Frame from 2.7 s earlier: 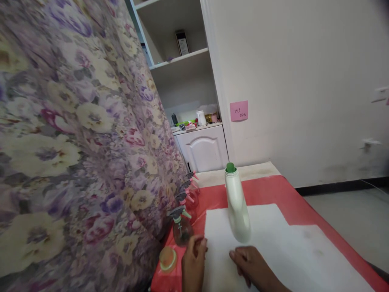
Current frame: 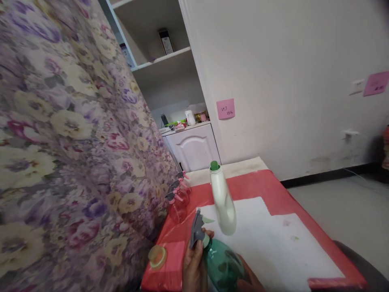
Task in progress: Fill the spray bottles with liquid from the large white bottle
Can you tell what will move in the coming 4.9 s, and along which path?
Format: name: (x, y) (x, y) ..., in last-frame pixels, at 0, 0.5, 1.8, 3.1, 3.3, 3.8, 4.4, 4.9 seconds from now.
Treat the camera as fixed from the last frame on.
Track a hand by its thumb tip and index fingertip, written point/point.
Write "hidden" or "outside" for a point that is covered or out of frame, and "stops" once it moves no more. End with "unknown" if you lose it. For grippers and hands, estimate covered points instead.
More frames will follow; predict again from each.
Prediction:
green translucent spray bottle: (223, 265) (223, 266) (226, 263) (237, 257) (241, 251) (246, 248) stops
grey and green spray head with tube: (199, 229) (195, 229) (197, 229) (168, 228) (164, 231) (174, 236) (176, 241) (175, 241)
left hand: (200, 240)/(203, 231) (198, 239)/(200, 230) (198, 241)/(201, 231) (172, 234)/(170, 232) (170, 235)/(167, 234) (180, 239)/(176, 238) (181, 247)/(176, 245) (213, 245)/(208, 238)
right hand: (245, 287)/(225, 255) (242, 262)/(222, 261) (251, 284)/(231, 247) (253, 269)/(244, 246) (252, 259)/(251, 241) (260, 255)/(254, 240) (262, 253)/(254, 240) (264, 254)/(255, 240)

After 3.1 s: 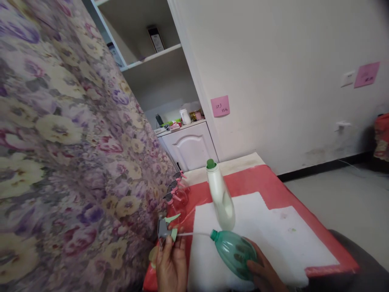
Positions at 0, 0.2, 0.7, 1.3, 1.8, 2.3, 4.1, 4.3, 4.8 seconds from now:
green translucent spray bottle: (236, 253) (240, 246) (245, 244) (246, 243) (246, 242) (241, 244) hidden (222, 239) (221, 238)
grey and green spray head with tube: (166, 229) (163, 232) (174, 236) (176, 241) stops
large white detergent bottle with green spout: (221, 197) (221, 197) (221, 197) (221, 197) (221, 197) (221, 197) (230, 188) (247, 196) (268, 221)
left hand: (171, 235)/(168, 233) (169, 235)/(166, 235) (180, 239)/(176, 238) (181, 247)/(176, 245) (212, 243)/(208, 235) (240, 252)/(228, 233) unknown
right hand: (252, 263)/(243, 241) (251, 253)/(250, 236) (258, 249)/(253, 235) (260, 247)/(253, 235) (262, 248)/(253, 234) (259, 258)/(250, 234) (232, 190)/(237, 194) (252, 199)/(260, 206) (275, 229)/(283, 234)

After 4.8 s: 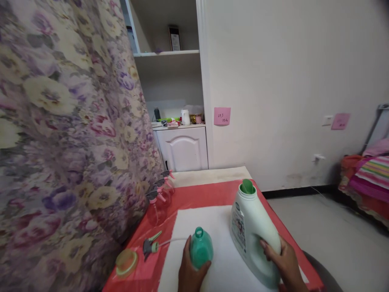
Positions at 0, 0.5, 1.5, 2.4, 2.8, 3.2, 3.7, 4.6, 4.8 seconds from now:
green translucent spray bottle: (201, 249) (213, 237) (214, 239) (210, 238) stops
large white detergent bottle with green spout: (254, 235) (256, 236) (253, 228) (252, 236) (258, 233) (255, 232) (260, 228) stops
left hand: (203, 260)/(189, 239) (215, 251)/(202, 228) (215, 256)/(203, 231) (212, 236)/(209, 219) (213, 228)/(215, 220) stops
right hand: (260, 243)/(267, 249) (259, 243)/(266, 254) (258, 222)/(270, 236) (253, 233)/(261, 240) (256, 230)/(261, 230) (248, 227)/(259, 232) (249, 225)/(260, 226) (248, 223)/(263, 223) (249, 222)/(263, 222)

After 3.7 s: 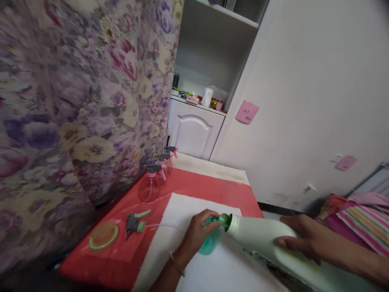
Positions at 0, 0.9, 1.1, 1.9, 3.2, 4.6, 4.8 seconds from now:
large white detergent bottle with green spout: (283, 247) (285, 246) (285, 247) (287, 246) (288, 246) stops
right hand: (277, 241)/(284, 246) (276, 239)/(288, 243) (276, 239)/(287, 242) (277, 238)/(288, 240) stops

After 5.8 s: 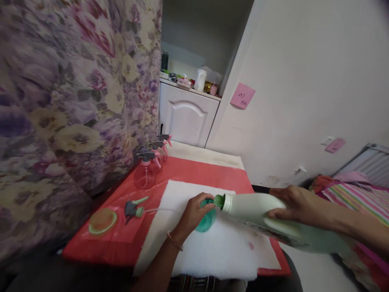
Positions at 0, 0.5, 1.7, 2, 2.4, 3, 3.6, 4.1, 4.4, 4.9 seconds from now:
large white detergent bottle with green spout: (278, 219) (278, 217) (276, 215) (276, 215) (274, 226) (247, 197) (226, 186) stops
left hand: (213, 205)/(216, 201) (213, 205)/(216, 201) (213, 205)/(215, 201) (213, 205)/(215, 201) (213, 205)/(215, 200) (211, 204)/(215, 202) (187, 222)/(182, 207) (181, 243)/(181, 225) (178, 246)/(180, 227) (177, 248)/(172, 228)
right hand: (268, 213)/(276, 211) (270, 215)/(275, 210) (270, 213)/(276, 208) (270, 212)/(277, 208) (269, 219)/(272, 214) (256, 192)/(258, 196) (229, 192)/(229, 193) (241, 221)/(240, 215) (226, 238)/(223, 233) (221, 246)/(217, 238)

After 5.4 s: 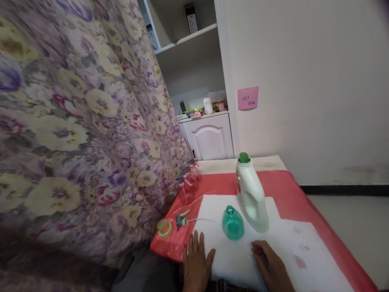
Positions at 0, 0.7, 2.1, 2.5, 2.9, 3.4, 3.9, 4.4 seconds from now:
grey and green spray head with tube: (181, 220) (180, 218) (187, 227) (205, 220) (204, 224) (205, 224) (193, 214) (191, 212)
left hand: (209, 250)/(202, 234) (191, 231)/(190, 221) (187, 228)/(187, 229) (205, 228)/(206, 227) (199, 230)/(198, 230) (206, 229)/(201, 234) (198, 223)/(197, 221) (197, 218)/(195, 213)
right hand: (256, 254)/(253, 248) (255, 255)/(252, 249) (255, 253)/(250, 249) (255, 254)/(250, 249) (255, 252)/(250, 249) (255, 254)/(250, 250) (242, 246)/(245, 218) (230, 235)/(236, 209)

